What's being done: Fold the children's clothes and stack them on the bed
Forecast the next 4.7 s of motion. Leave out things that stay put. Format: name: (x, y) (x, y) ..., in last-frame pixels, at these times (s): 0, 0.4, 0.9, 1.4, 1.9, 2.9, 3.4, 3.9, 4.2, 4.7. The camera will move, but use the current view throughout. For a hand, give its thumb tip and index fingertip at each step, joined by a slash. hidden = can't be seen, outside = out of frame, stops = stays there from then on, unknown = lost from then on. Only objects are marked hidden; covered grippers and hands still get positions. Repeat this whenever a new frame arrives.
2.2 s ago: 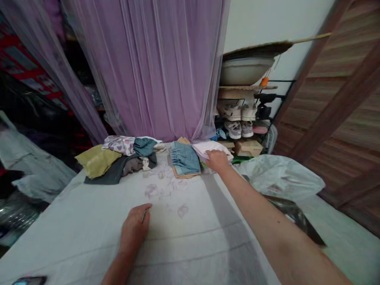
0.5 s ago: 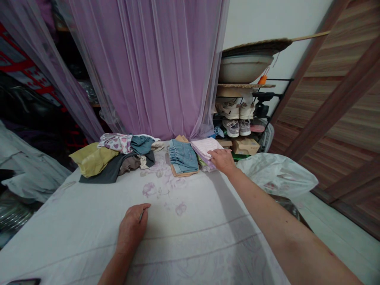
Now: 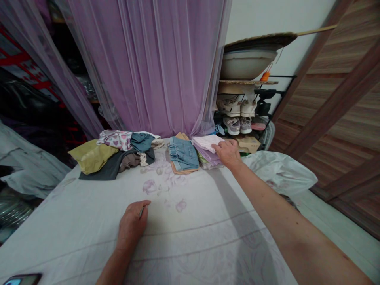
left hand: (145, 207)/(148, 203) (145, 207)/(148, 203) (145, 208)/(148, 204) (144, 207)/(149, 203) (143, 206)/(148, 202) (143, 207)/(148, 202) (143, 207)/(149, 203) (144, 207)/(148, 203) (142, 203)/(147, 201) (115, 184)/(116, 176)
right hand: (216, 149)/(212, 147) (218, 155)/(213, 153) (208, 150)/(208, 145) (205, 154)/(204, 150) (177, 213)/(170, 209) (184, 210)/(184, 205) (198, 203)/(195, 199) (195, 190)/(193, 188) stops

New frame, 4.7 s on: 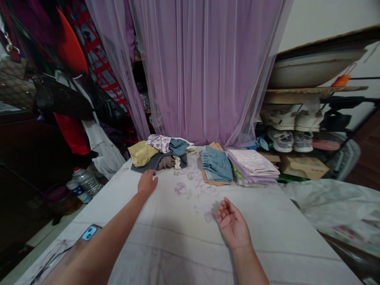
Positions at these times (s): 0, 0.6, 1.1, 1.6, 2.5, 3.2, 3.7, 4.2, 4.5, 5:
yellow child's strap dress: (142, 153) (142, 151) (168, 199) (173, 207) (179, 204) (185, 200) (187, 198) (187, 201) (183, 201) (172, 180)
left hand: (155, 178)/(156, 172) (146, 161)/(143, 155) (204, 214)/(213, 202) (162, 205)/(161, 188) (227, 177)/(228, 171) (169, 231)/(169, 225) (166, 196)/(167, 194) (162, 211)/(165, 201) (143, 175)/(148, 169) (131, 132)/(138, 126)
right hand: (227, 203)/(226, 199) (226, 203)/(225, 199) (229, 203)/(226, 198) (206, 211)/(208, 200) (213, 205)/(223, 193) (224, 203)/(227, 194) (213, 212)/(217, 196) (230, 206)/(225, 198) (230, 180)/(228, 173) (218, 144)/(214, 140)

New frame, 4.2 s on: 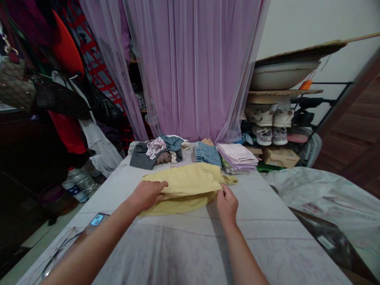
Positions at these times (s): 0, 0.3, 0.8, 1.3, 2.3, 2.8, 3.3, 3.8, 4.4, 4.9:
yellow child's strap dress: (183, 186) (180, 185) (167, 171) (168, 153) (171, 235) (175, 212) (176, 207) (174, 202) (176, 210) (177, 219)
left hand: (162, 196)/(165, 188) (145, 165)/(149, 161) (133, 129)/(138, 123) (117, 164)/(125, 158) (155, 202)/(157, 211) (149, 168)/(154, 165) (155, 162)/(156, 165) (152, 155)/(154, 151) (167, 178)/(166, 171) (167, 187)/(167, 180)
right hand: (218, 187)/(215, 182) (217, 165)/(216, 161) (207, 136)/(204, 133) (227, 157)/(221, 155) (217, 212)/(222, 224) (202, 169)/(198, 170) (200, 176)/(200, 176) (203, 169)/(200, 166) (176, 187)/(179, 179) (192, 183)/(193, 175)

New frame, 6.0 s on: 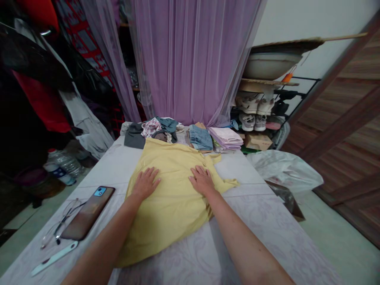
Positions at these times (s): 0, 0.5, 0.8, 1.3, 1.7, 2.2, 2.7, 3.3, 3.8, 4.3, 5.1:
yellow child's strap dress: (172, 198) (172, 198) (169, 196) (174, 196) (176, 197) (176, 198) (174, 196) (179, 200) (179, 200) (179, 197) (169, 87)
left hand: (158, 179)/(158, 171) (142, 180)/(136, 172) (136, 176)/(132, 171) (151, 176)/(153, 166) (159, 181)/(161, 173) (154, 175)/(150, 174) (151, 170)/(154, 165) (164, 185)/(169, 174) (164, 188)/(175, 176) (158, 193)/(165, 177) (93, 67)/(86, 64)
right hand: (190, 177)/(190, 170) (194, 179)/(193, 171) (197, 178)/(194, 173) (197, 178)/(194, 174) (197, 178)/(194, 174) (197, 178)/(194, 174) (196, 178)/(193, 171) (180, 154)/(180, 156) (165, 161)/(165, 159) (172, 141)/(171, 141) (237, 58)/(231, 52)

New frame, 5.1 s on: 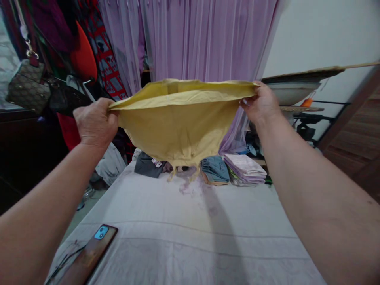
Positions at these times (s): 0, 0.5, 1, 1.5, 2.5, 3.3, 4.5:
yellow child's strap dress: (183, 123) (188, 199) (188, 209) (189, 209) (187, 209) (183, 211) (183, 211)
left hand: (115, 110)/(110, 106) (128, 231)/(138, 225) (120, 228)/(123, 219) (132, 223)/(131, 226) (162, 223)/(162, 208) (163, 227)/(163, 209) (165, 228)/(163, 211)
right hand: (253, 92)/(245, 87) (258, 215)/(256, 213) (257, 234)/(249, 224) (263, 230)/(255, 222) (208, 174)/(205, 172) (202, 159)/(200, 160) (177, 166)/(174, 164)

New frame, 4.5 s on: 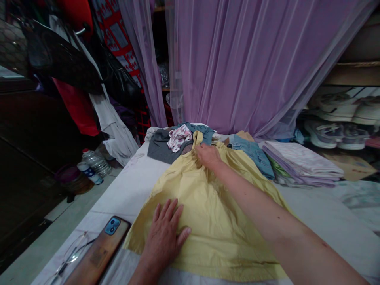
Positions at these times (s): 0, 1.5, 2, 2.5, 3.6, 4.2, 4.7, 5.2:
yellow child's strap dress: (208, 210) (218, 207) (222, 208) (225, 210) (216, 205) (211, 204) (210, 202) (219, 210)
left hand: (186, 229)/(183, 206) (187, 256)/(191, 249) (189, 249)/(188, 247) (179, 249)/(182, 246) (153, 184)/(151, 186) (181, 218)/(179, 202) (178, 251)/(180, 218) (204, 228)/(197, 225)
right hand: (198, 152)/(195, 150) (294, 267)/(279, 261) (283, 258)/(278, 259) (285, 275)/(283, 279) (305, 232)/(300, 229) (308, 233)/(305, 231) (315, 243)/(309, 229) (262, 251)/(263, 262)

